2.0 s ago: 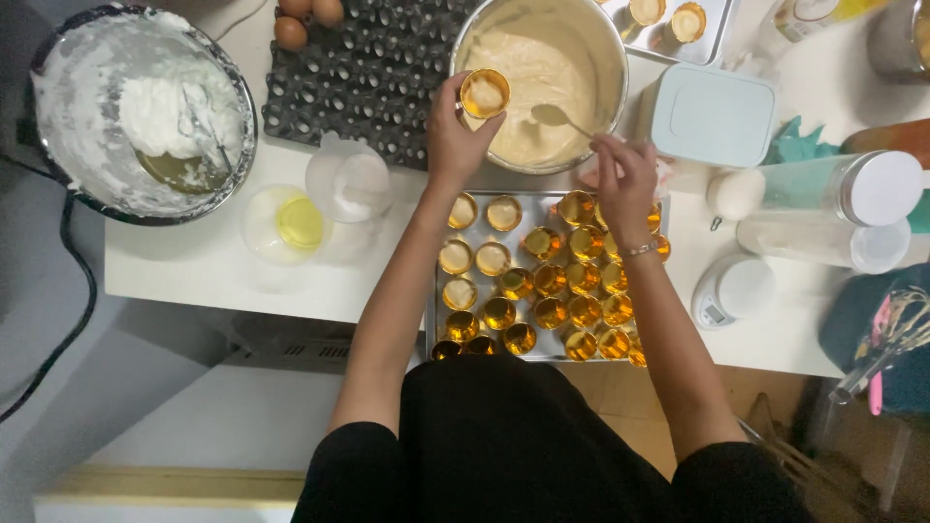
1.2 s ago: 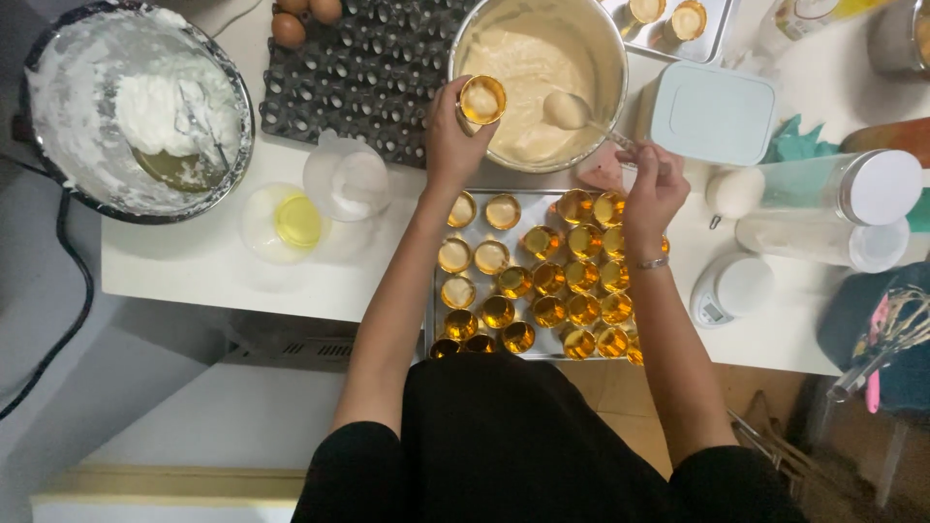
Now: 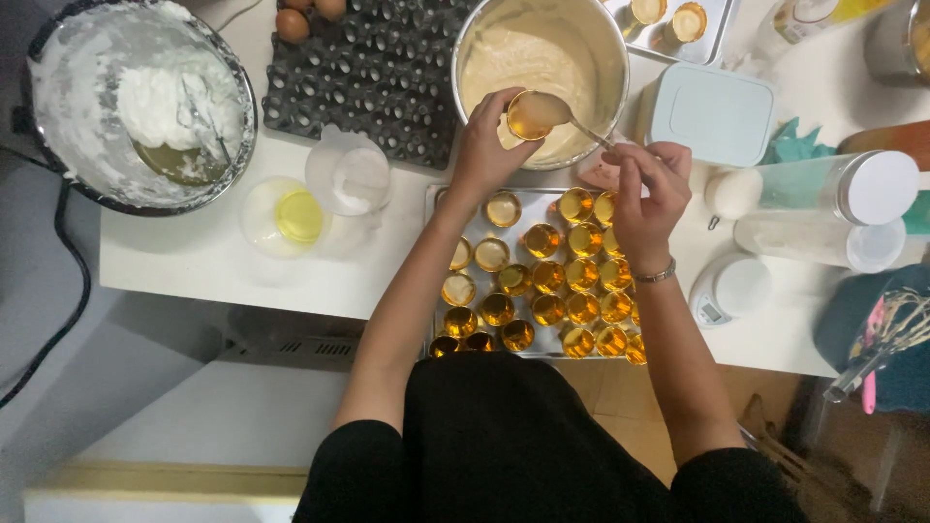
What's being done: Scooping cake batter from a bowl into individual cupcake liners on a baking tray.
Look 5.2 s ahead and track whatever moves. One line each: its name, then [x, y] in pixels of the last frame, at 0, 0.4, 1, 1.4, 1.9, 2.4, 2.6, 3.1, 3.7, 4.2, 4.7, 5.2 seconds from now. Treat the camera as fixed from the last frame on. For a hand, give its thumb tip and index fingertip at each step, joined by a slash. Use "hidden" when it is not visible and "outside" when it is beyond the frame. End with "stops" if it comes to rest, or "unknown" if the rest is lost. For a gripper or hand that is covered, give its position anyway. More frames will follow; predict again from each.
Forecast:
metal spoon: [577, 125] [587, 118] [603, 117] [614, 111] [590, 124] [586, 123] [586, 124] [594, 120] [606, 109] [633, 101] [604, 88] [564, 84]
gold foil cupcake liner: [529, 116] [528, 117] [535, 122] [535, 111] [544, 111] [542, 112] [543, 108] [542, 109] [546, 109] [551, 150] [546, 206] [547, 201]
left hand: [539, 138]/[520, 88] [536, 140]/[520, 92] [543, 145]/[527, 92] [544, 135]/[526, 88] [553, 134]/[535, 85] [551, 134]/[533, 86] [550, 129]/[531, 80] [551, 133]/[534, 79] [546, 134]/[534, 80] [544, 167]/[547, 113] [545, 212]/[548, 204] [546, 237]/[560, 230]
right hand: [625, 154]/[617, 144] [648, 154]/[636, 144] [676, 142]/[663, 135] [688, 140]/[672, 133] [632, 165]/[624, 158] [622, 173]/[616, 165] [621, 174]/[615, 164] [627, 170]/[622, 160] [647, 163]/[639, 155] [687, 134]/[676, 128] [647, 107]/[641, 100] [586, 93]/[587, 82]

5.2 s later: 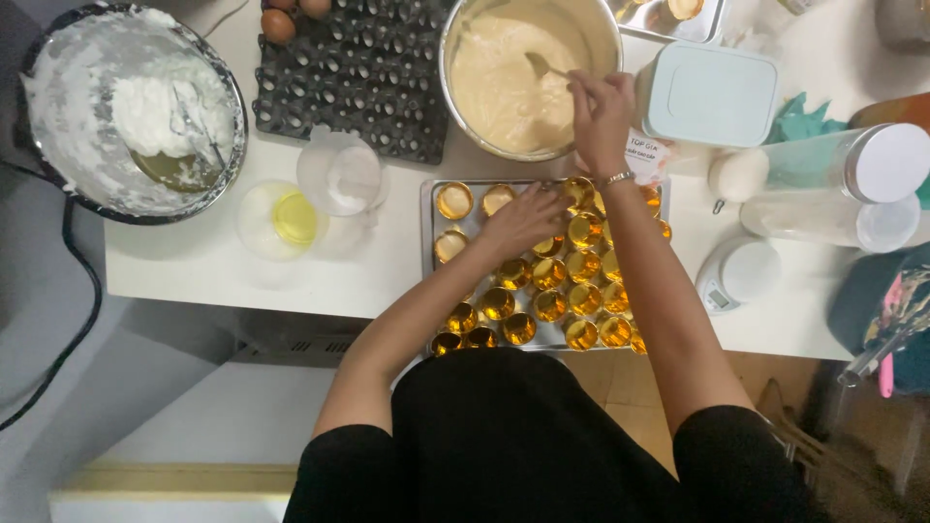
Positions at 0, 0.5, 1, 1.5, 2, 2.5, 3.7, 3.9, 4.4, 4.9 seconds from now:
metal spoon: [557, 73] [533, 129] [565, 99] [580, 105] [593, 95] [572, 106] [536, 138] [537, 136] [593, 84] [577, 98]
gold foil cupcake liner: [545, 243] [546, 230] [498, 130] [522, 92] [523, 91] [519, 89] [459, 68] [449, 68] [505, 89] [520, 88]
left hand: [545, 228]/[559, 221] [525, 247]/[559, 218] [505, 174]/[495, 121] [537, 129]/[518, 77] [538, 125]/[514, 76] [539, 117]/[514, 72] [482, 98]/[456, 48] [473, 96]/[448, 46] [519, 114]/[500, 68] [537, 116]/[517, 65]
right hand: [579, 80]/[579, 70] [566, 132]/[557, 128] [628, 108]/[613, 104] [637, 144]/[625, 137] [633, 165]/[624, 152] [621, 147]/[612, 140] [568, 145]/[560, 140] [593, 138]/[579, 137] [666, 116]/[650, 106] [621, 154]/[611, 144]

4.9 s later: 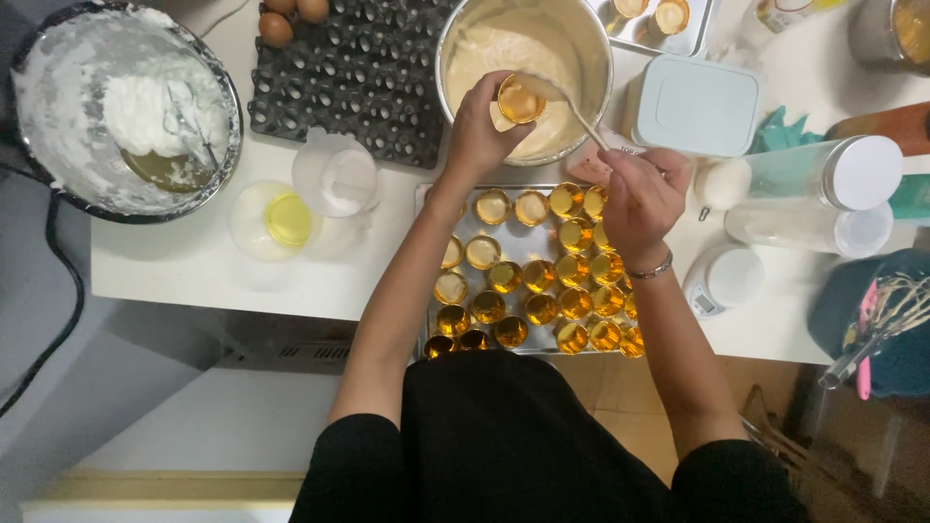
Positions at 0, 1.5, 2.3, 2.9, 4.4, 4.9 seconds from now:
metal spoon: [573, 108] [548, 149] [580, 111] [587, 110] [595, 99] [579, 107]
gold foil cupcake liner: [520, 99] [488, 90] [514, 111] [522, 111] [545, 225] [534, 254]
left hand: [532, 125]/[512, 75] [502, 111]/[476, 70] [520, 136]/[505, 85] [528, 136]/[512, 86] [537, 242]/[552, 198] [530, 249]/[543, 243]
right hand: [615, 163]/[606, 153] [576, 155]/[571, 150] [652, 129]/[637, 128] [655, 133]/[642, 133] [657, 109]/[644, 105] [637, 114]/[622, 112]

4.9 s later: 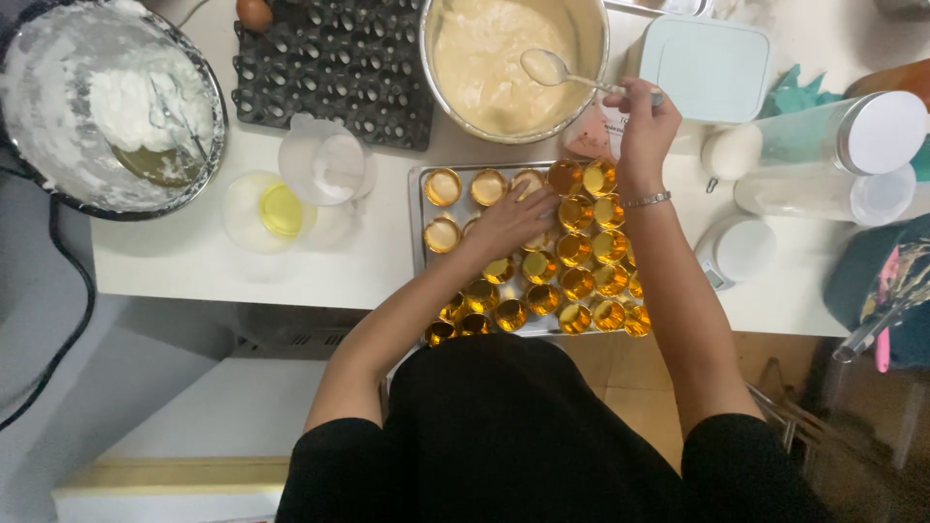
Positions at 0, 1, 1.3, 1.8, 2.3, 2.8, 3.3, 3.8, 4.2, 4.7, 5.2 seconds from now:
metal spoon: [575, 78] [519, 34] [490, 82] [522, 109] [589, 49] [577, 58] [580, 50] [535, 101] [529, 120] [578, 59] [561, 68]
gold foil cupcake liner: [539, 267] [537, 264] [536, 263] [529, 352] [489, 67] [515, 56] [512, 55] [464, 43] [439, 37] [495, 62] [510, 60]
left hand: [531, 229]/[544, 223] [524, 277]/[554, 250] [523, 286]/[549, 235] [515, 378]/[552, 339] [505, 92]/[488, 44] [533, 86]/[510, 38] [527, 81]/[502, 29] [481, 66]/[449, 20] [460, 60]/[427, 17] [510, 89]/[489, 39] [526, 87]/[500, 31]
right hand: [637, 82]/[622, 81] [540, 50]/[538, 36] [514, 96]/[508, 87] [581, 113]/[564, 114] [659, 88]/[645, 78] [621, 123]/[613, 110] [652, 76]/[636, 69] [562, 110]/[559, 101] [587, 116]/[572, 117] [650, 92]/[635, 83] [604, 131]/[595, 119]

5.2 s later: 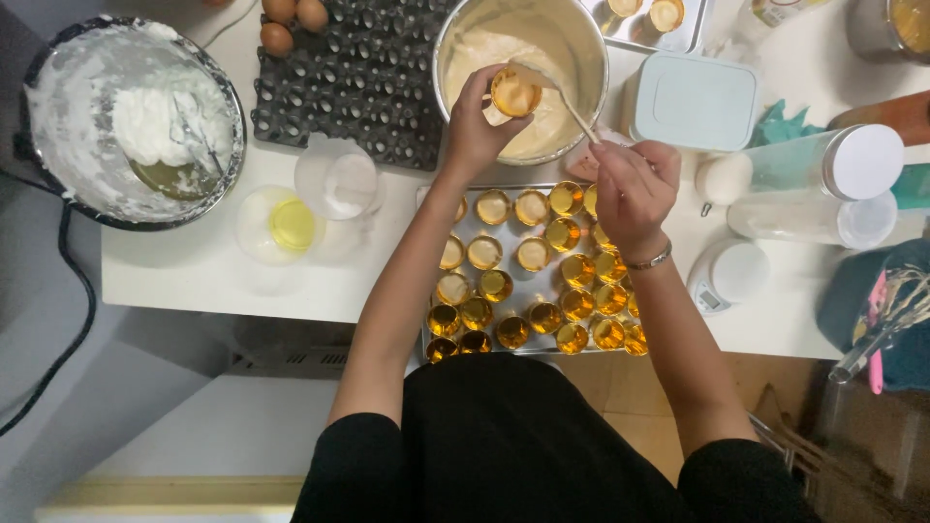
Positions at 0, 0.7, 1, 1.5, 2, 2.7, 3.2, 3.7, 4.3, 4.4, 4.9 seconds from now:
metal spoon: [565, 100] [587, 103] [531, 146] [569, 112] [570, 99] [596, 85] [588, 104] [575, 114] [583, 110] [572, 121] [543, 144]
gold foil cupcake liner: [516, 92] [490, 87] [475, 79] [472, 90] [507, 101] [521, 103] [545, 225] [546, 296] stops
gold foil cupcake liner: [545, 317] [545, 317] [545, 317] [545, 317] [545, 317] [545, 317] [545, 317] [545, 317] [551, 327] [551, 326] [543, 240]
left hand: [528, 116]/[505, 65] [504, 106]/[479, 67] [492, 100]/[464, 60] [482, 108]/[459, 68] [520, 121]/[501, 74] [534, 129]/[516, 74] [539, 252]/[556, 203] [528, 301]/[559, 286] [551, 323]/[561, 314] [552, 324]/[564, 316] [552, 270]/[553, 221]
right hand: [605, 159]/[597, 148] [633, 117]/[624, 108] [561, 156]/[556, 147] [633, 127]/[616, 124] [626, 124]/[613, 117] [667, 108]/[651, 102] [644, 108]/[631, 108] [631, 117]/[617, 116] [603, 124]/[598, 113] [589, 132]/[585, 124] [598, 138]/[585, 142]

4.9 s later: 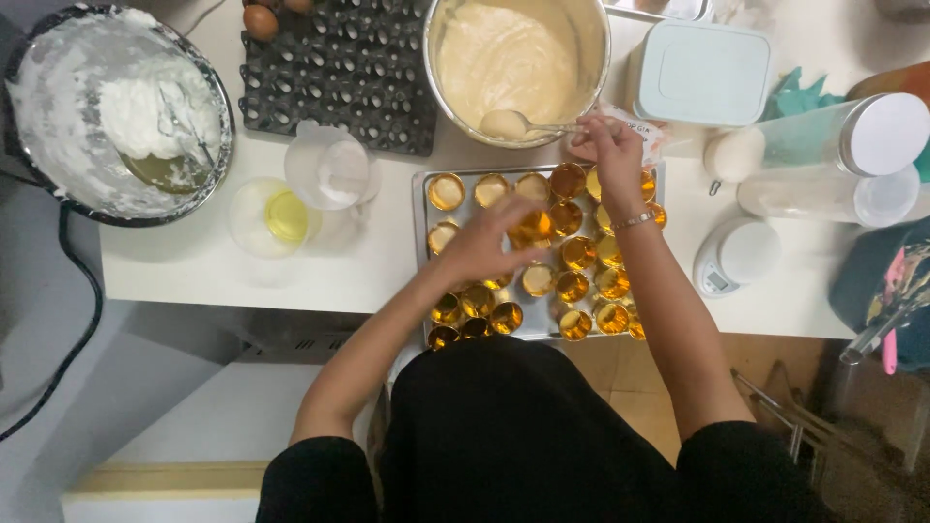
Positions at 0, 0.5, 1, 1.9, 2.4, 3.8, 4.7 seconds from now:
metal spoon: [536, 128] [581, 78] [560, 81] [601, 60] [548, 132] [564, 86] [580, 88]
gold foil cupcake liner: [530, 228] [491, 95] [508, 78] [503, 75] [464, 70] [512, 83] [474, 82]
left hand: [543, 258]/[545, 207] [505, 113]/[486, 70] [531, 99]/[500, 55] [523, 97]/[496, 51] [486, 89]/[453, 45] [530, 105]/[502, 57] [493, 101]/[465, 59]
right hand: [592, 120]/[580, 124] [652, 90]/[638, 86] [608, 141]/[600, 133] [665, 80]/[650, 74] [580, 132]/[573, 129] [608, 151]/[602, 142] [634, 96]/[621, 93]

